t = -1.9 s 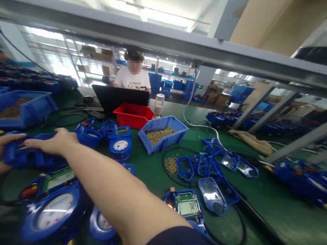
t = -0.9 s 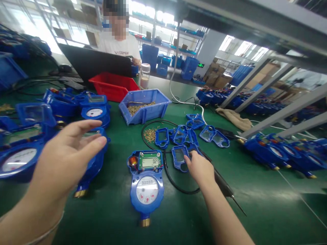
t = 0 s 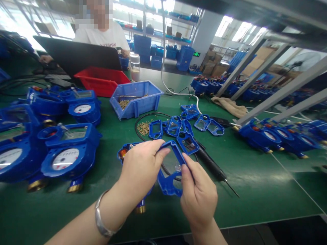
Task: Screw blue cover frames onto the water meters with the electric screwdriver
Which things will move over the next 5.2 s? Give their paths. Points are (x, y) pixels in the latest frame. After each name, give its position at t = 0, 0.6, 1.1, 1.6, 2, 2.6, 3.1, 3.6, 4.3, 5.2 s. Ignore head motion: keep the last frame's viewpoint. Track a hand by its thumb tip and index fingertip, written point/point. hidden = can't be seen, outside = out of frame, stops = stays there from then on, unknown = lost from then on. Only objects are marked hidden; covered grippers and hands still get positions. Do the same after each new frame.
blue cover frame with clear window: (171, 168) (170, 170) (171, 166) (167, 163) (164, 163) (148, 172) (130, 147) (127, 148) (129, 148) (130, 149)
left hand: (165, 146)/(166, 146) (166, 147)/(160, 157) (176, 183)/(161, 137) (182, 235)/(184, 175) (181, 207)/(174, 178) (142, 189)/(147, 179) (114, 137)/(127, 141) (114, 138)/(127, 146) (108, 139)/(130, 145) (131, 169)/(133, 144)
right hand: (185, 165)/(181, 154) (183, 168)/(178, 157) (187, 161)/(180, 152) (186, 159)/(178, 151) (182, 158)/(175, 151) (153, 196)/(166, 154) (140, 159)/(134, 135) (139, 158)/(129, 137) (142, 161)/(132, 138) (142, 160)/(132, 138)

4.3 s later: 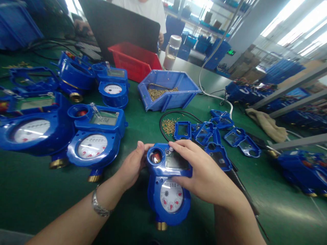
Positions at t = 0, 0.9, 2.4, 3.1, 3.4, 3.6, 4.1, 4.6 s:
blue water meter with brass fittings: (169, 189) (169, 189) (171, 191) (179, 187) (169, 187) (167, 191) (168, 194) (163, 182)
left hand: (144, 138)/(161, 149) (166, 185)/(164, 148) unknown
right hand: (175, 175)/(168, 143) (176, 174)/(169, 143) (180, 144)/(170, 149) (187, 191)/(190, 170) (182, 202)/(182, 190) (174, 226)/(178, 206) (179, 203)/(171, 190) (163, 184)/(160, 179)

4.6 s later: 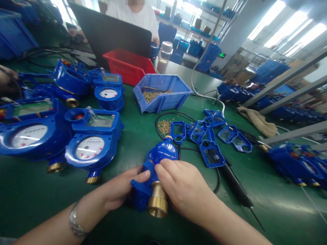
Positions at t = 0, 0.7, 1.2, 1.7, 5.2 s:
blue water meter with brass fittings: (157, 176) (154, 164) (154, 164) (155, 165) (163, 170)
small brass screws: hidden hidden (171, 123) (170, 162) (211, 192)
left hand: (153, 171)/(160, 168) (147, 163)/(149, 166) (148, 162)/(149, 165) (148, 163)/(153, 164) (161, 170)/(165, 170)
right hand: (158, 179)/(156, 175) (162, 126)/(165, 124) (171, 124)/(171, 125) (173, 161)/(171, 165) (214, 196)/(213, 192)

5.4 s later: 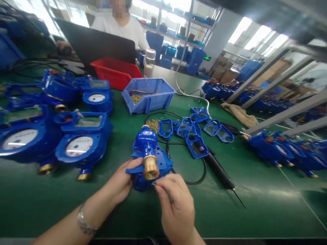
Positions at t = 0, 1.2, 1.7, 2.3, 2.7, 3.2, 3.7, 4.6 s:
blue water meter with brass fittings: (148, 159) (149, 162) (150, 161) (150, 159) (151, 161) (154, 163) stops
black electric screwdriver: (220, 170) (221, 146) (261, 143) (200, 116) (190, 115) (191, 121) (207, 135) (205, 157)
right hand: (162, 183)/(155, 186) (224, 160)/(230, 146) (260, 136)/(267, 125) (187, 121)/(198, 104) (168, 130)/(175, 121) (172, 133)/(179, 125) (205, 130)/(212, 109) (187, 157)/(197, 144)

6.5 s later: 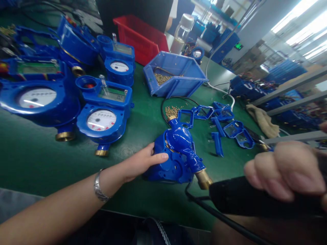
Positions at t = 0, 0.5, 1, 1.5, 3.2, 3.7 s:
blue water meter with brass fittings: (175, 155) (174, 154) (175, 149) (175, 148) (189, 161) (187, 161)
black electric screwdriver: hidden hidden (226, 154) (209, 147) hidden hidden
left hand: (171, 154)/(168, 144) (170, 154)/(168, 144) (171, 155)/(169, 142) (169, 154)/(166, 144) (179, 151)/(175, 153) (176, 151)/(177, 156)

